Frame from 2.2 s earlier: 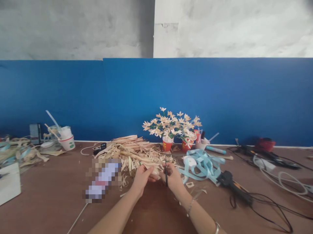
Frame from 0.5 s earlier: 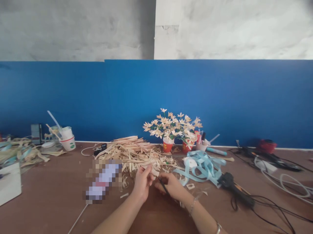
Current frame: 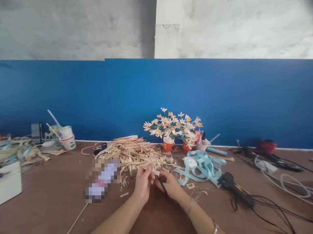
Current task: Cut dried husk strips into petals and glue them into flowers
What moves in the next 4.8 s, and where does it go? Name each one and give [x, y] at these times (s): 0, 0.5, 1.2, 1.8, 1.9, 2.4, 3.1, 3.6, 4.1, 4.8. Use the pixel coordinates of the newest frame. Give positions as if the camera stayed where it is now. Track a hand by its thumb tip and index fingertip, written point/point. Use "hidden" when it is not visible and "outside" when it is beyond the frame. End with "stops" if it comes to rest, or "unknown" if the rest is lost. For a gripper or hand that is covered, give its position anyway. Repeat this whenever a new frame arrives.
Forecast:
dried husk strip: [148, 170] [148, 168] [141, 161] [141, 161] [141, 161] [141, 160] [140, 159] [140, 158] [141, 156] [139, 155]
left hand: [153, 165]/[150, 169] [151, 164]/[148, 168] [147, 161]/[145, 165] stops
right hand: [154, 183]/[155, 184] [155, 185]/[156, 184] [155, 187]/[156, 188] [155, 186]/[157, 187] [155, 186]/[158, 187] [156, 184]/[158, 188] [156, 188]/[159, 190] [158, 189]/[160, 192] [160, 192]/[162, 194] [158, 194]/[161, 196]

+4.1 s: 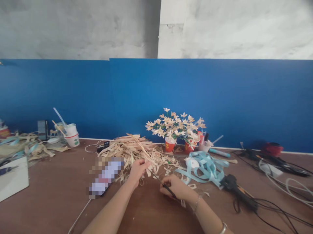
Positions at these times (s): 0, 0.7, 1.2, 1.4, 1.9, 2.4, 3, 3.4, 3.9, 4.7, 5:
left hand: [151, 162]/[149, 166] [150, 160]/[149, 164] [150, 159]/[147, 164] [150, 160]/[148, 164] [148, 159]/[148, 160] stops

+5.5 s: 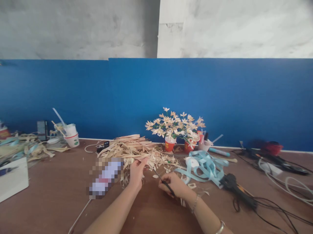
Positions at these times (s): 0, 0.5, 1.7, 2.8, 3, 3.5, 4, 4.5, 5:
black-handled scissors: [164, 182] [164, 182] [165, 182] [165, 183] [165, 183] [164, 184] [166, 185] [166, 185] [168, 174]
dried husk strip: [141, 157] [141, 157] [142, 158] [148, 157] [149, 157] [150, 157] [150, 158] [148, 157] [142, 159]
left hand: [147, 158]/[147, 160] [148, 159]/[148, 161] [150, 159]/[149, 163] [152, 163]/[151, 168] [154, 165]/[154, 169] [155, 166]/[155, 170] [155, 167]/[154, 172] [153, 164]/[152, 169] [149, 160]/[147, 165]
right hand: [159, 186]/[161, 189] [159, 185]/[160, 188] [159, 186]/[160, 187] [164, 189]/[164, 191] [163, 190]/[163, 192] [162, 190]/[162, 193] [165, 190]/[162, 193] [164, 190]/[163, 191] [161, 178]/[163, 174]

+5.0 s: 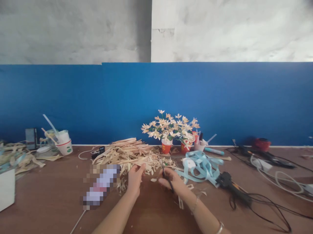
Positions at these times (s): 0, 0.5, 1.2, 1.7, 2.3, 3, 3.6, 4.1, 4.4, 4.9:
black-handled scissors: [166, 177] [166, 175] [166, 176] [162, 183] [162, 183] [161, 184] [161, 184] [166, 174] [170, 169] [168, 169]
dried husk strip: [139, 163] [150, 170] [141, 164] [136, 160] [142, 165] [143, 166] [144, 167] [144, 167] [150, 171] [151, 171]
left hand: [146, 163]/[144, 169] [155, 170]/[154, 174] [148, 165]/[146, 168] [142, 161]/[141, 165] [151, 167]/[150, 169] [153, 169]/[152, 171] [152, 168]/[151, 172] [152, 168]/[152, 169] [159, 173]/[157, 178] [152, 166]/[152, 168]
right hand: [158, 182]/[161, 177] [158, 175]/[161, 169] [159, 178]/[160, 172] [160, 190]/[155, 186] [158, 190]/[155, 186] [156, 189]/[157, 187] [156, 187]/[157, 186] [157, 177]/[159, 171] [160, 172]/[165, 167] [160, 171]/[164, 167]

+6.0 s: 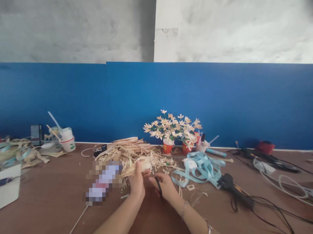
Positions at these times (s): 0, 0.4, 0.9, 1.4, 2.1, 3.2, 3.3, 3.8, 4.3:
black-handled scissors: [156, 177] [157, 175] [157, 175] [166, 173] [168, 175] [171, 170] [171, 171] [169, 173] [168, 175]
dried husk strip: [140, 166] [140, 167] [141, 168] [138, 165] [146, 170] [149, 172] [148, 171] [137, 162] hidden
left hand: [139, 160]/[142, 163] [141, 161]/[141, 162] [142, 161]/[143, 163] [140, 159]/[140, 170] [150, 168]/[154, 172] [151, 172]/[153, 182] [150, 171]/[153, 180] [141, 159]/[141, 165] unknown
right hand: [148, 178]/[154, 184] [149, 177]/[153, 182] [149, 176]/[153, 181] [162, 172]/[161, 169] [170, 178]/[166, 170] [168, 174]/[165, 167] [167, 175]/[165, 168] [165, 175]/[164, 168] [164, 173]/[163, 169]

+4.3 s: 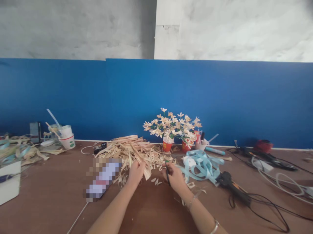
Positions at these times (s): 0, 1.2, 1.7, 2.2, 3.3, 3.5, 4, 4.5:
black-handled scissors: [167, 172] [157, 181] [166, 172] [169, 167] [158, 177] [158, 177] [158, 176] [161, 179]
dried husk strip: hidden [142, 162] [144, 164] [152, 167] [141, 161] [141, 161] [141, 160] [143, 163]
right hand: [163, 170]/[162, 167] [159, 187]/[152, 177] [160, 176]/[160, 167] [161, 168]/[164, 165] [153, 180]/[153, 183] [153, 179]/[156, 186] stops

